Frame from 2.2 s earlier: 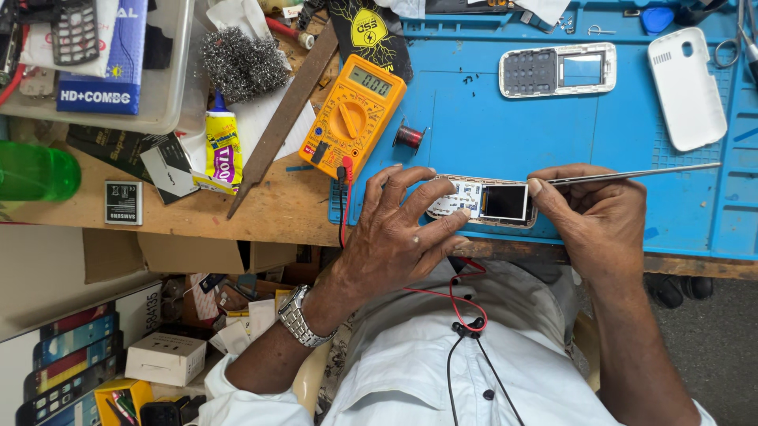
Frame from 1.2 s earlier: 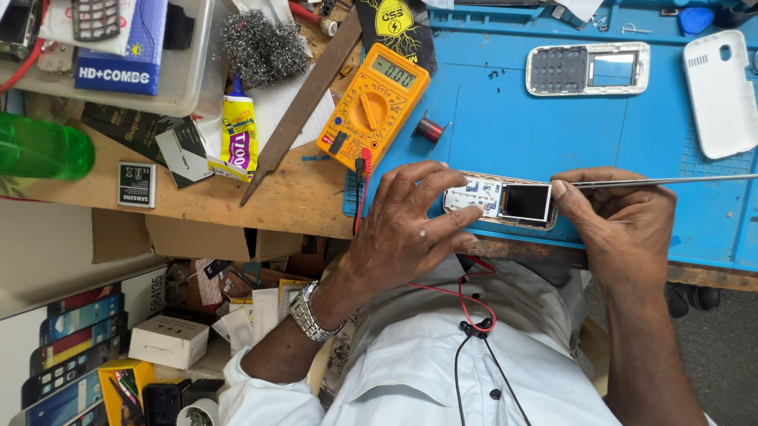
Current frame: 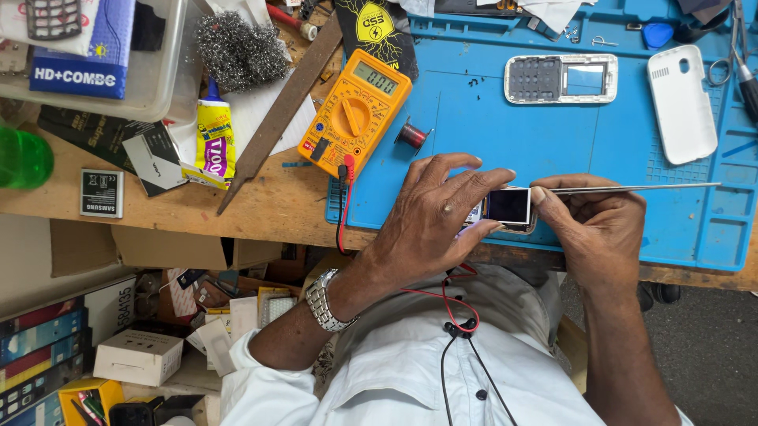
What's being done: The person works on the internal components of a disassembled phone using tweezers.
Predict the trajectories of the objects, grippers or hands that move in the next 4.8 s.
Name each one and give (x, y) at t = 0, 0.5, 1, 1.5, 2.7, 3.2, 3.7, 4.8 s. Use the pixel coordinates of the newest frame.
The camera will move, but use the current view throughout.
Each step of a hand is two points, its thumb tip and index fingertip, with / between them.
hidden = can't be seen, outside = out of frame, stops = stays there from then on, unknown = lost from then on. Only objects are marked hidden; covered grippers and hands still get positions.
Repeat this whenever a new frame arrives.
long metal tweezers: (622, 188) (618, 195) (613, 195) (614, 194) (613, 186) (614, 185) (615, 186) (593, 279)
left hand: (497, 231)/(511, 170) (470, 223)/(483, 174) (471, 222)/(482, 174) (470, 223)/(482, 175) (470, 223)/(482, 175) (470, 223)/(476, 176) (462, 221)/(466, 180) (476, 236)/(474, 190)
right hand: (534, 192)/(537, 185) (536, 193)/(538, 189) (532, 194)/(535, 190) (534, 192)/(536, 187) (531, 190)/(534, 187) (531, 190)/(534, 187) (532, 191)/(534, 188) (540, 235)/(554, 223)

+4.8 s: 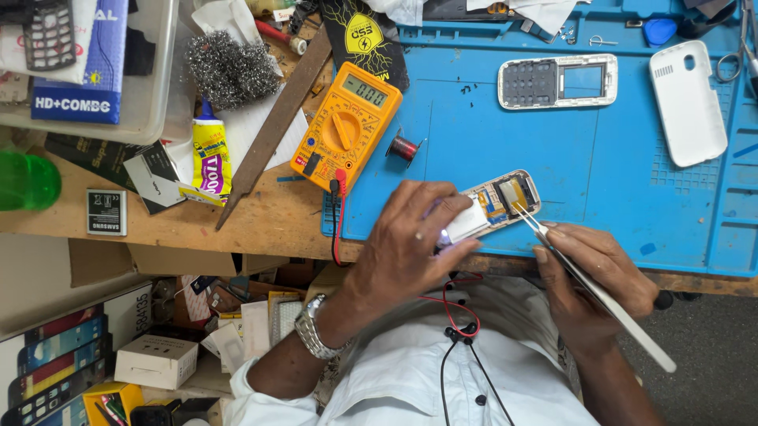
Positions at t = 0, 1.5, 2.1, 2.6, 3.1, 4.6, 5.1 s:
long metal tweezers: (595, 288) (574, 276) (608, 266) (601, 263) (597, 260) (603, 251) (606, 248)
left hand: (472, 245)/(469, 199) (482, 245)/(480, 204) (486, 242)/(479, 202) (493, 245)/(486, 203) stops
right hand: (539, 242)/(553, 230) (519, 230)/(528, 217) (547, 233)/(558, 217) (525, 216)/(535, 202) (521, 216)/(530, 204) (524, 212)/(530, 200) (524, 211)/(530, 199)

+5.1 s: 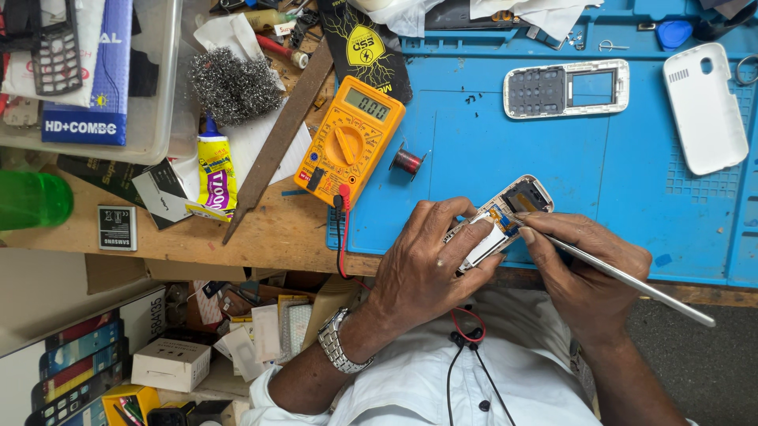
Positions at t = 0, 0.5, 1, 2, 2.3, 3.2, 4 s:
long metal tweezers: (611, 270) (614, 269) (655, 253) (624, 197) (622, 189) (623, 178) (627, 181)
left hand: (493, 263)/(486, 222) (492, 264)/(486, 221) (460, 256)/(464, 210) (479, 257)/(477, 210) stops
right hand: (526, 228)/(532, 216) (530, 228)/(536, 219) (570, 232)/(577, 214) (540, 214)/(539, 201) stops

